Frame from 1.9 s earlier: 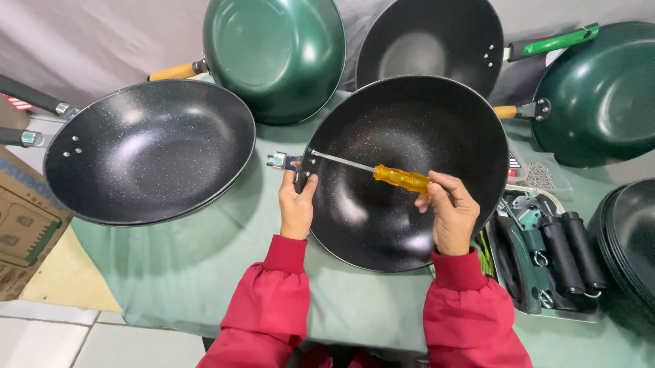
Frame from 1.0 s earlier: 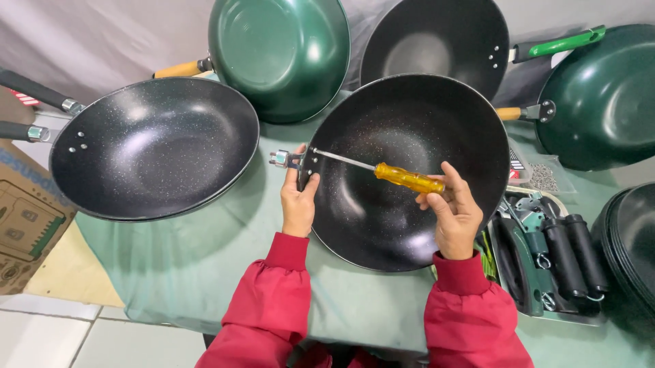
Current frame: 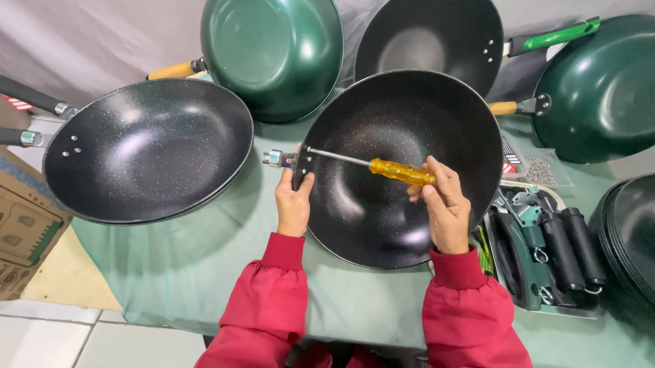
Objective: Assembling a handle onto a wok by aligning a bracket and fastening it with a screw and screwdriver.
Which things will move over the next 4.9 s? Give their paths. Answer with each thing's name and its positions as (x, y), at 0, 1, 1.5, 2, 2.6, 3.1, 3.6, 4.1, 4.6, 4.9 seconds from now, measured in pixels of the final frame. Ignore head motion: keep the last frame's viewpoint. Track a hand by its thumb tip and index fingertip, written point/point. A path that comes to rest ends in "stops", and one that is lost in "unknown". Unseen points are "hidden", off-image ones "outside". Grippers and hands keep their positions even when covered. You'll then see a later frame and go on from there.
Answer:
left hand: (310, 176)/(303, 159) (310, 165)/(310, 154) (309, 175)/(312, 171) (309, 174)/(312, 169) (310, 174)/(312, 172) (310, 174)/(312, 169) (309, 173)/(311, 168) (307, 175)/(308, 172) (305, 176)/(301, 163) (305, 177)/(298, 162)

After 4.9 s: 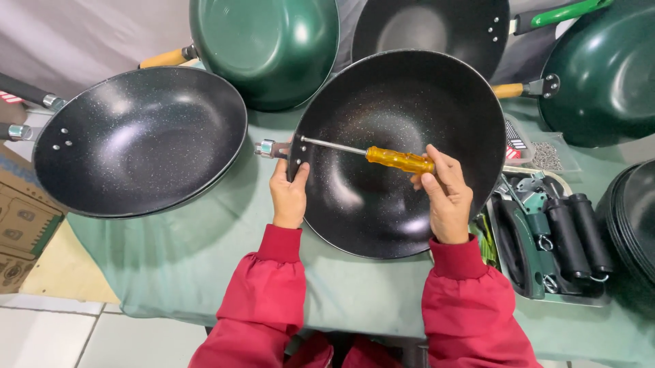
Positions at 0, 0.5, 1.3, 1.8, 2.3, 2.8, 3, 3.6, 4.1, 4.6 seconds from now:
left hand: (303, 167)/(296, 151) (304, 156)/(297, 136) (303, 157)/(297, 138) (305, 167)/(299, 152) (303, 167)/(300, 154) (303, 167)/(294, 152) (304, 166)/(297, 152) (305, 167)/(300, 158) stops
right hand: (425, 173)/(433, 149) (430, 170)/(430, 156) (417, 178)/(426, 155) (423, 175)/(427, 160) (420, 175)/(426, 154) (428, 170)/(429, 153) (432, 171)/(433, 155) (426, 172)/(427, 155) (422, 174)/(425, 155) (424, 173)/(425, 161)

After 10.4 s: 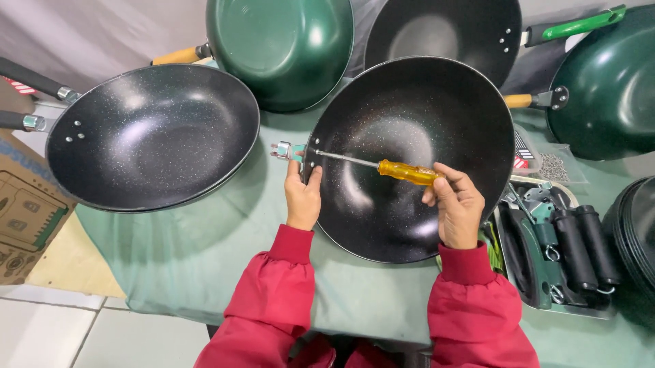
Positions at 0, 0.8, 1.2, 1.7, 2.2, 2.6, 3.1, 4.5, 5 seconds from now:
yellow-handled screwdriver: (384, 168) (381, 173) (381, 173) (379, 173) (376, 173) (376, 171) (376, 180) (375, 172) (377, 174)
right hand: (438, 179)/(439, 165) (433, 178)/(431, 165) (432, 179)/(430, 165) (430, 179)/(429, 158) (431, 182)/(432, 168) (430, 184)/(430, 158) (428, 178)/(414, 179) (430, 182)/(430, 160) (433, 182)/(431, 164)

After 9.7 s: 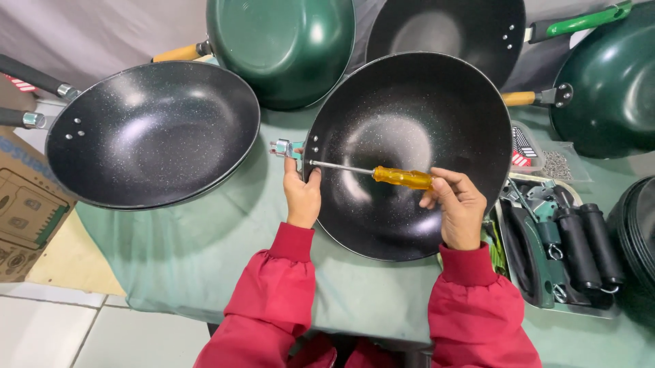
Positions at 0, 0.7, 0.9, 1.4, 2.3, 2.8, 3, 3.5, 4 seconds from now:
yellow-handled screwdriver: (378, 174) (378, 172) (377, 173) (377, 171) (379, 173) (395, 166) (415, 182) (543, 270) (512, 242)
right hand: (436, 180)/(434, 170) (436, 182)/(438, 168) (435, 181)/(435, 170) (432, 179)/(432, 167) (435, 177)/(433, 172) (452, 175)/(450, 170) (472, 195)/(474, 189) (605, 324)/(610, 327) (532, 279)/(545, 280)

